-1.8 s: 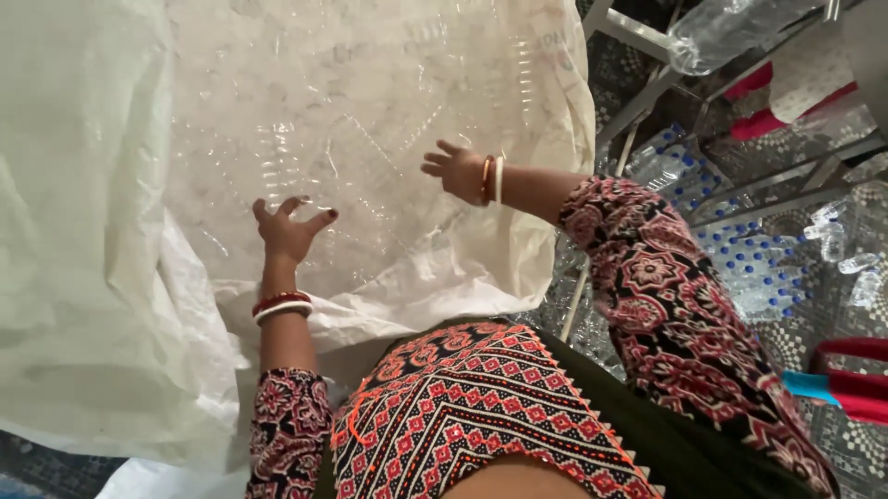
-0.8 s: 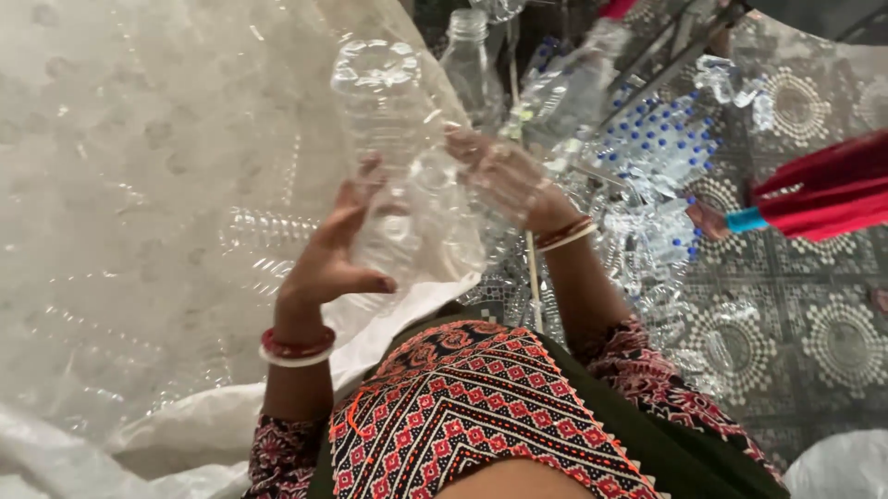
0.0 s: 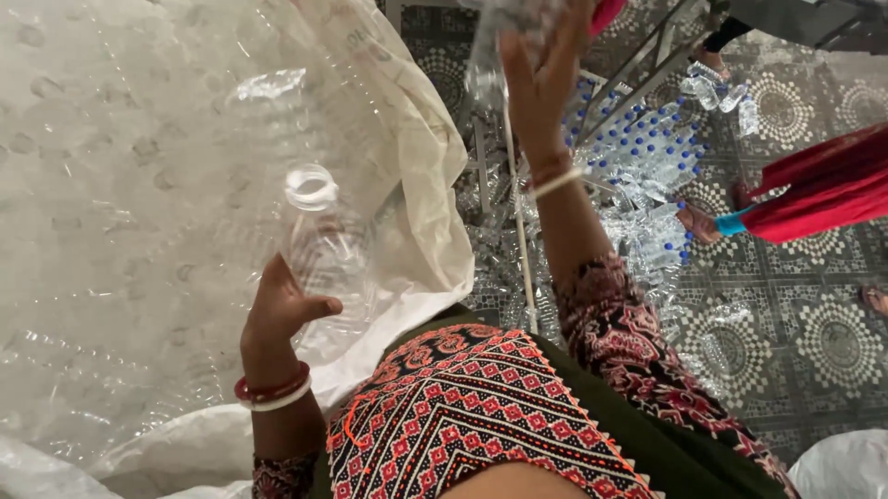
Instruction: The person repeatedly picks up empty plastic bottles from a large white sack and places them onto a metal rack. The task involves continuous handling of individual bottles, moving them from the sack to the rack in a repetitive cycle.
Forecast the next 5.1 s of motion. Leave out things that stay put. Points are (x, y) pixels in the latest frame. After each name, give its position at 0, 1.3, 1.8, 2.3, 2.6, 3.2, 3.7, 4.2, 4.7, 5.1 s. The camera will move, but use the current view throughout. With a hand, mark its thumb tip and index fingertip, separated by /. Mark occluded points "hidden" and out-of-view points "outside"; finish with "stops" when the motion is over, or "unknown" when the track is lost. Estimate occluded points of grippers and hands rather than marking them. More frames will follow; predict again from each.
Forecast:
empty clear plastic bottle: (326, 261) (355, 226) (524, 91) (521, 30) (492, 1) hidden hidden hidden hidden hidden
empty clear plastic bottle: (264, 247) (264, 247) (264, 247) (264, 247) (264, 247) (277, 247) (228, 279) (236, 226) (166, 287) (168, 279)
empty clear plastic bottle: hidden hidden hidden hidden hidden hidden (338, 167) (321, 184) (406, 150) (537, 160)
left hand: (344, 308)/(323, 217) (345, 258)/(382, 220) (389, 263)/(350, 194) (309, 276)/(260, 255) (288, 268)/(267, 273) (310, 270)/(285, 251) (270, 275)/(264, 254) (252, 226)/(278, 206) (233, 264)/(236, 253) (250, 290)/(237, 276)

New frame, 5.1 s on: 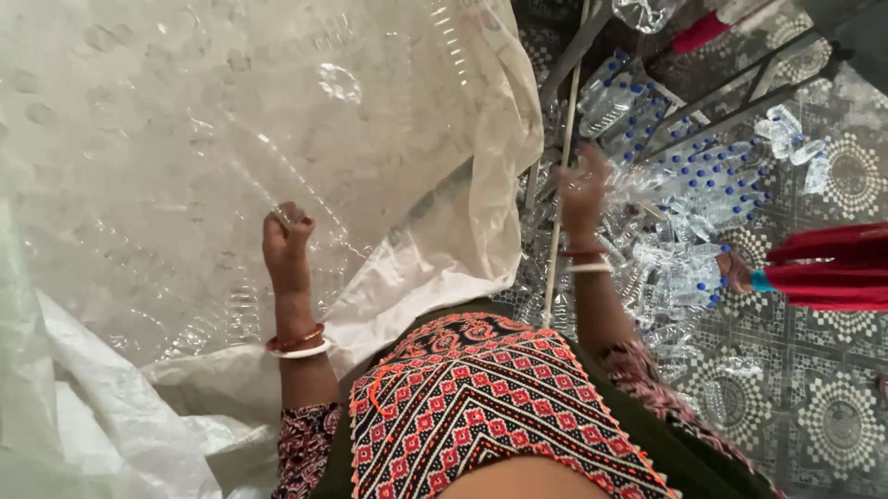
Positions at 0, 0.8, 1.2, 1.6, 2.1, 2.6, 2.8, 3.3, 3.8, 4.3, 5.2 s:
empty clear plastic bottle: (277, 180) (301, 190) (302, 197) (308, 176) (430, 125) (471, 132) (512, 133) (760, 128) (659, 51) (692, 40) hidden
empty clear plastic bottle: hidden (356, 236) (360, 246) (359, 237) (450, 214) (481, 230) (510, 231) (591, 268) (551, 195) (721, 130) hidden
empty clear plastic bottle: hidden hidden (376, 71) (397, 80) (750, 95) (701, 50) (700, 43) (700, 43) hidden hidden hidden
left hand: (304, 222)/(294, 205) (330, 261)/(341, 230) (336, 261)/(350, 234) (352, 254)/(358, 221) (442, 281)/(452, 226) (466, 292)/(478, 237) (474, 293)/(491, 232) (527, 322)/(570, 248) (511, 278)/(525, 215) (515, 242)/(501, 161) (305, 238)/(265, 230)
right hand: (561, 168)/(583, 146) (340, 202)/(341, 149) (409, 118)/(385, 104) (419, 108)/(425, 65) (708, 105)/(818, 91) (648, 43)/(715, 33) (512, 202)/(522, 129) (703, 142)/(852, 111) (673, 36)/(742, 11) (646, 170)/(771, 133) (432, 126)/(435, 88)

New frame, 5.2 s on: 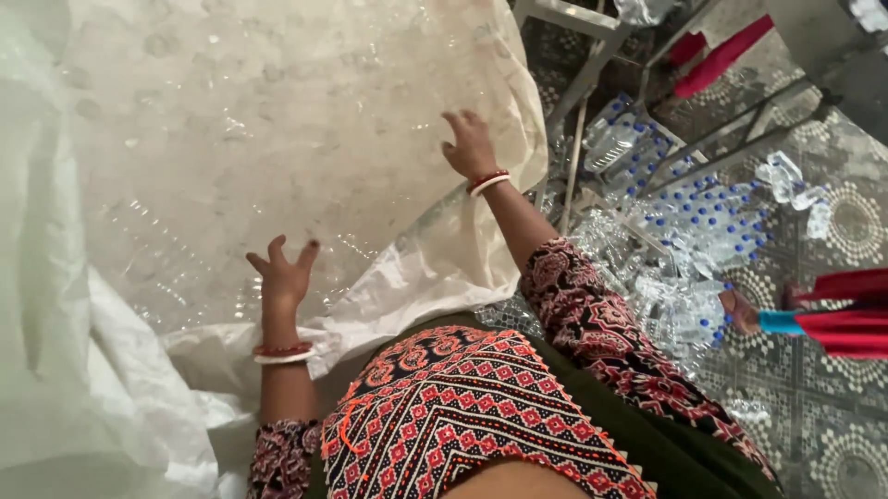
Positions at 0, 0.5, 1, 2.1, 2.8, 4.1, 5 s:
empty clear plastic bottle: hidden (304, 234) (289, 213) (301, 224) (590, 229) (525, 138) hidden
empty clear plastic bottle: hidden hidden hidden (362, 161) (746, 148) (685, 58) hidden
left hand: (317, 246)/(279, 238) (314, 250)/(257, 225) (302, 243)/(270, 224) (311, 252)/(281, 230) (529, 273)/(523, 159) (522, 189)/(502, 140) (313, 250)/(269, 230)
right hand: (444, 144)/(447, 109) (387, 195)/(406, 145) (400, 175)/(366, 165) (322, 150)/(336, 132) (689, 236)/(672, 156) (542, 202)/(581, 140) (578, 33)/(635, 14)

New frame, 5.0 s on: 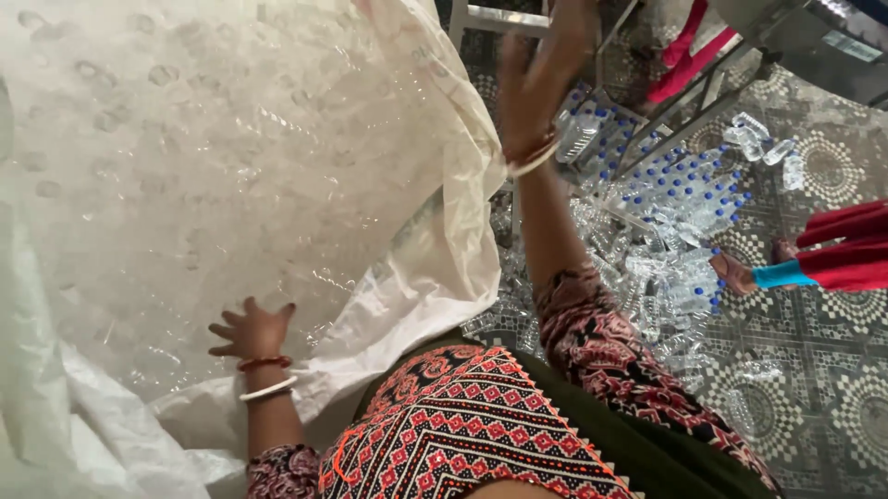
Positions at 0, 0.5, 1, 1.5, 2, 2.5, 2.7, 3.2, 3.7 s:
empty clear plastic bottle: hidden hidden (337, 177) (622, 95) (578, 60) hidden hidden hidden hidden
empty clear plastic bottle: hidden hidden hidden (260, 307) (356, 271) (586, 130) (648, 123) (605, 81) (605, 81)
empty clear plastic bottle: hidden hidden hidden (201, 322) (275, 298) (332, 294) (334, 292) (356, 252) (657, 105)
left hand: (293, 299)/(245, 289) (272, 320)/(220, 311) (267, 342)/(262, 316) (242, 325)/(223, 306) (294, 296)/(267, 259) (332, 300)/(323, 272) (337, 301)/(328, 273) (362, 281)/(353, 253) (310, 307)/(254, 257)
right hand: (496, 39)/(547, 10) (362, 257)/(357, 216) (342, 223)/(350, 185) (617, 105)/(721, 71) (470, 225)/(489, 150) (521, 185)/(587, 122) (637, 114)/(739, 68) (417, 281)/(415, 192) (597, 133)/(736, 105)

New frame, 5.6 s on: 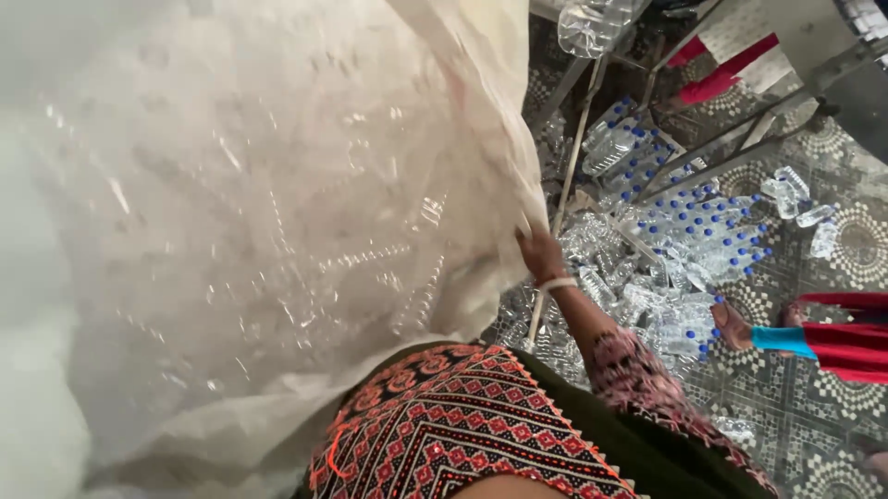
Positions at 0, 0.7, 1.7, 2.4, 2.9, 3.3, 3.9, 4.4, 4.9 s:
large white sack: (284, 222) (178, 200) stops
empty clear plastic bottle: hidden hidden (439, 211) (614, 155) hidden hidden hidden hidden hidden
empty clear plastic bottle: hidden hidden (394, 230) (381, 224) (381, 212) (576, 209) (493, 107) (493, 107) hidden
empty clear plastic bottle: hidden hidden (395, 278) (367, 267) (365, 251) (400, 248) (421, 193) (534, 152) hidden
left hand: (31, 442)/(19, 443) (385, 228)/(353, 192) (378, 288)/(397, 254) (359, 341)/(389, 274) (356, 327)/(385, 255) (378, 330)/(427, 242) (418, 277)/(431, 206) (347, 236)/(336, 186) (244, 238)/(190, 202)
right hand: (515, 229)/(524, 220) (414, 161)/(443, 132) (446, 253)/(426, 240) (610, 143)/(702, 126) unknown

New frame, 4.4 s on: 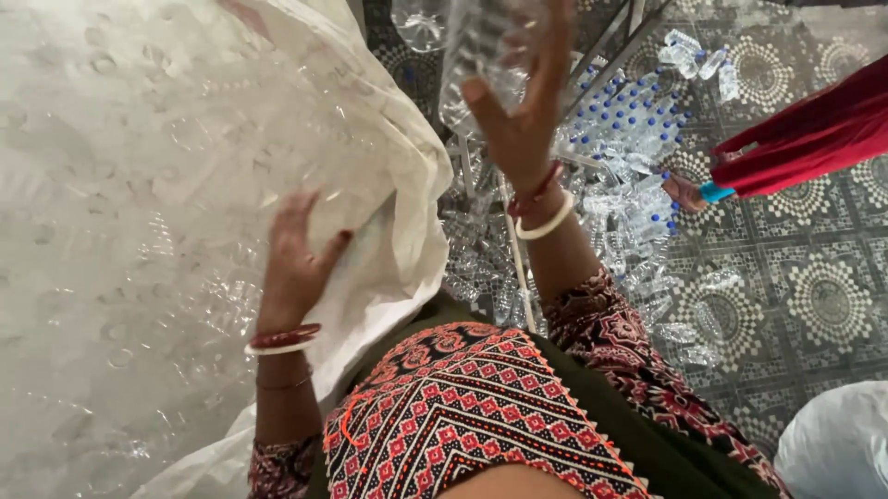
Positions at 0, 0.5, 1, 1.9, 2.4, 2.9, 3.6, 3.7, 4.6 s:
empty clear plastic bottle: hidden hidden (257, 332) (324, 280) (301, 258) (316, 253) (549, 108) (597, 78) hidden
empty clear plastic bottle: hidden hidden hidden (368, 176) (472, 135) (478, 30) outside hidden hidden
left hand: (345, 233)/(312, 192) (245, 288)/(177, 276) (233, 308)/(181, 293) (328, 302)/(324, 277) (306, 281)/(300, 252) (319, 277)/(313, 250) (251, 292)/(187, 273) (204, 324)/(133, 325) (109, 311)/(81, 298)
right hand: (466, 88)/(557, 4) (373, 67)/(399, 21) (383, 226)/(352, 199) (376, 201)/(373, 183) (495, 240)/(540, 144) (474, 79)/(512, 34) (530, 136)/(525, 138) (524, 141)/(520, 148) (351, 219)/(330, 182)

